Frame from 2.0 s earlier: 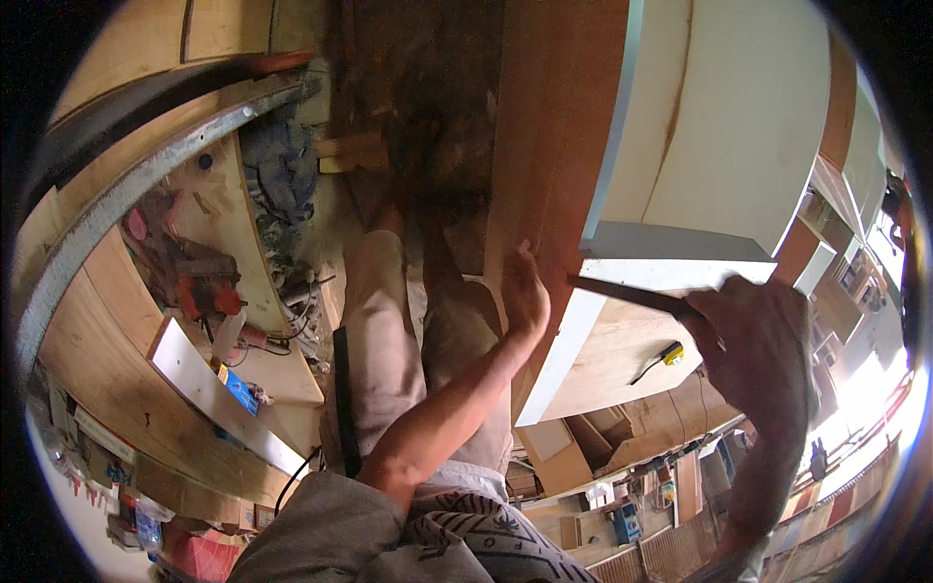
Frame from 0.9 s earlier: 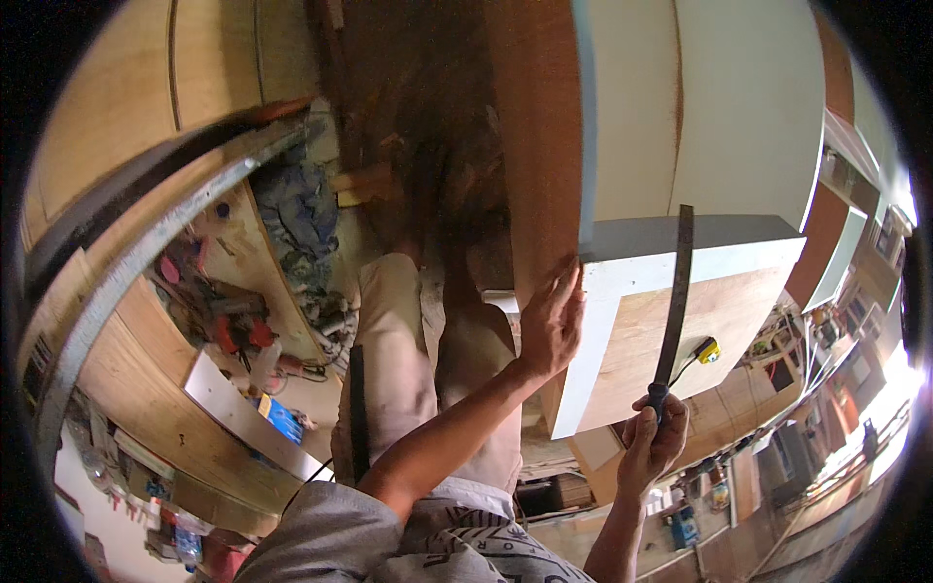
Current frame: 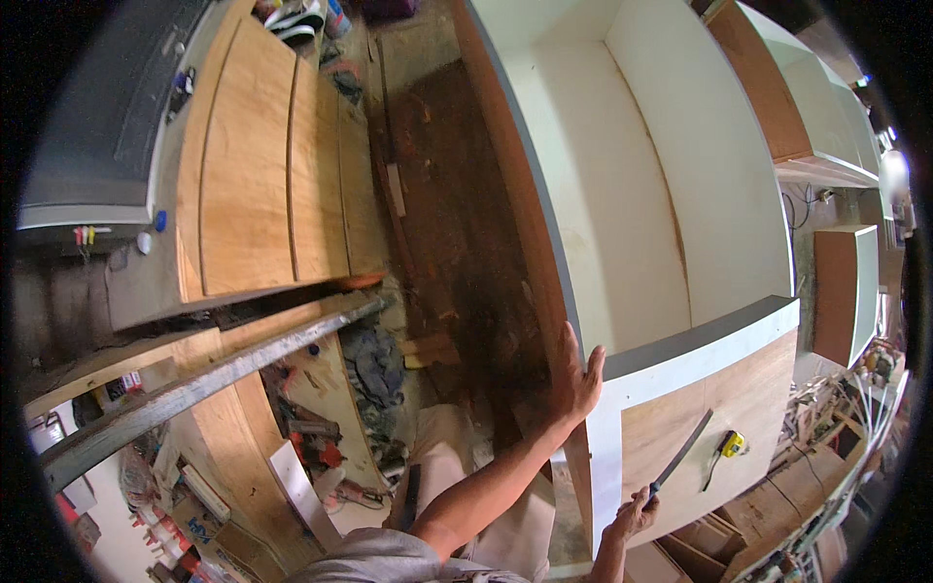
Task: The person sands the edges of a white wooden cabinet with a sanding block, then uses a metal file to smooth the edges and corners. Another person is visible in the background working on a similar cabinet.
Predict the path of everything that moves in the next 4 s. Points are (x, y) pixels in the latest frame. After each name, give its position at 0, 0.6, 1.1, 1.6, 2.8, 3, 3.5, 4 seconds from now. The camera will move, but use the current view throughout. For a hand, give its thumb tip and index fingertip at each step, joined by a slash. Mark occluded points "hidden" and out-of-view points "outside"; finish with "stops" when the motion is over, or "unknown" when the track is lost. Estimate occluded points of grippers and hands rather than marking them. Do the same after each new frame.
metal file with blue and yellow handle: (678, 456) (664, 453) (657, 466) stops
small dark sanding block: hidden hidden hidden (550, 115) (548, 122) (556, 125) (561, 136) hidden
left hand: (602, 349)/(564, 330) (615, 352)/(588, 331) (557, 357)/(555, 345) (465, 365)/(464, 360) (520, 337)/(521, 332) (570, 286)/(560, 272) (586, 246)/(561, 220) (548, 91)/(517, 99)
right hand: (649, 487)/(645, 491) (629, 481)/(636, 484) (652, 368)/(662, 362) (541, 126)/(556, 118) (539, 119)/(551, 133) (547, 121)/(560, 148) (555, 130)/(551, 152) (545, 160)/(559, 171)

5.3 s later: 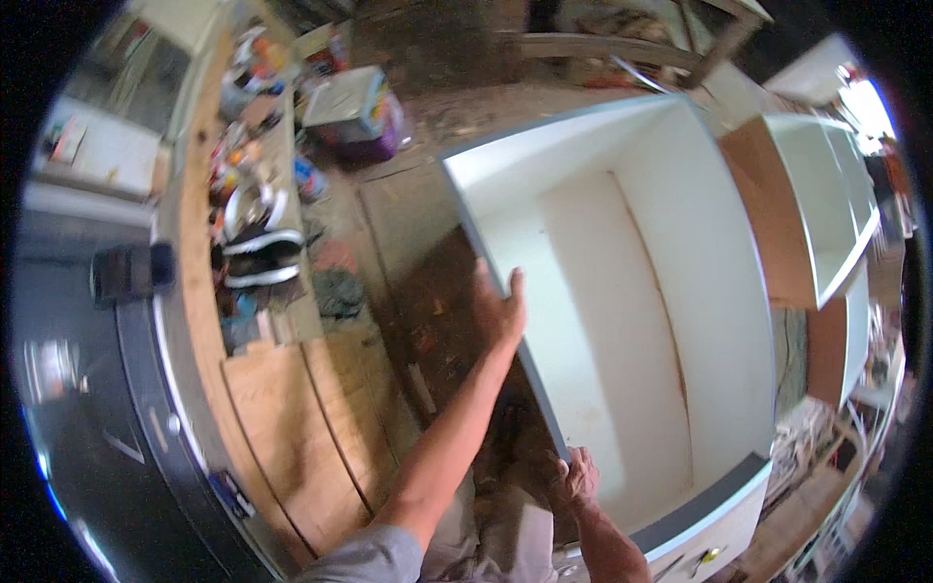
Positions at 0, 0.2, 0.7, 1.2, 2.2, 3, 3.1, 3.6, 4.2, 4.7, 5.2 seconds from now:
left hand: (517, 270)/(477, 262) (497, 307)/(480, 294) (507, 341)/(483, 326) (500, 334)/(486, 330) (535, 441)/(547, 422) (526, 418)/(531, 400) (527, 417)/(530, 398) (535, 420)/(524, 403) (508, 459)/(495, 448) (472, 572)/(462, 563) (543, 552)/(536, 544)
right hand: (556, 460)/(564, 451) (556, 460)/(565, 451) (544, 456)/(552, 448) (538, 482)/(565, 462) (567, 536)/(573, 539) (462, 552)/(453, 550) (456, 550)/(448, 548) (488, 569)/(480, 565) outside (648, 582)/(653, 578) outside

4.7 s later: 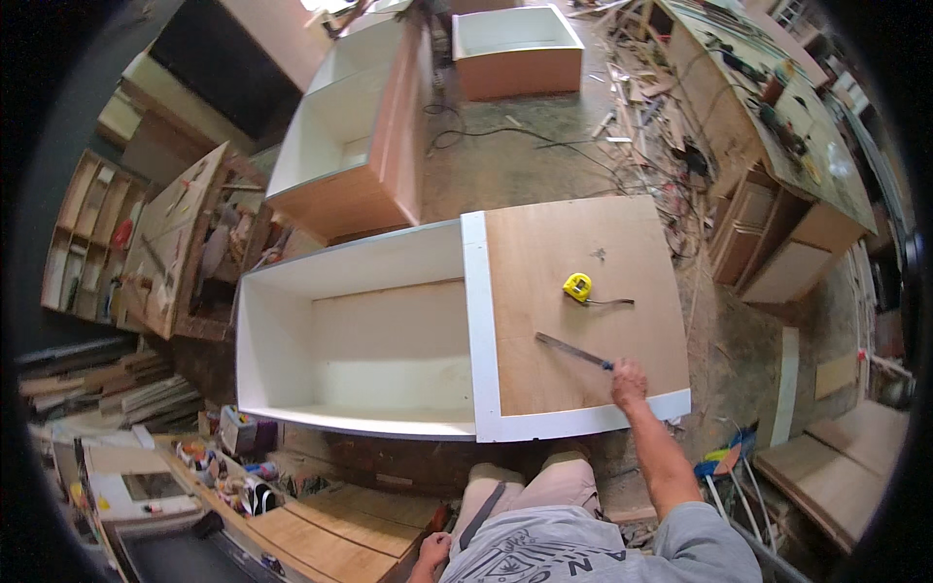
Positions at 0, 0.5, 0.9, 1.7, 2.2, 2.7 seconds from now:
left hand: (450, 535)/(447, 536) (466, 478)/(466, 479) (555, 442)/(548, 434) (648, 424)/(617, 403) (646, 430)/(617, 406) (628, 267)/(623, 283)
right hand: (616, 374)/(620, 365) (642, 461)/(656, 451) (651, 532)/(654, 535) (751, 500)/(752, 508) (780, 357)/(779, 363) (740, 247)/(740, 253)

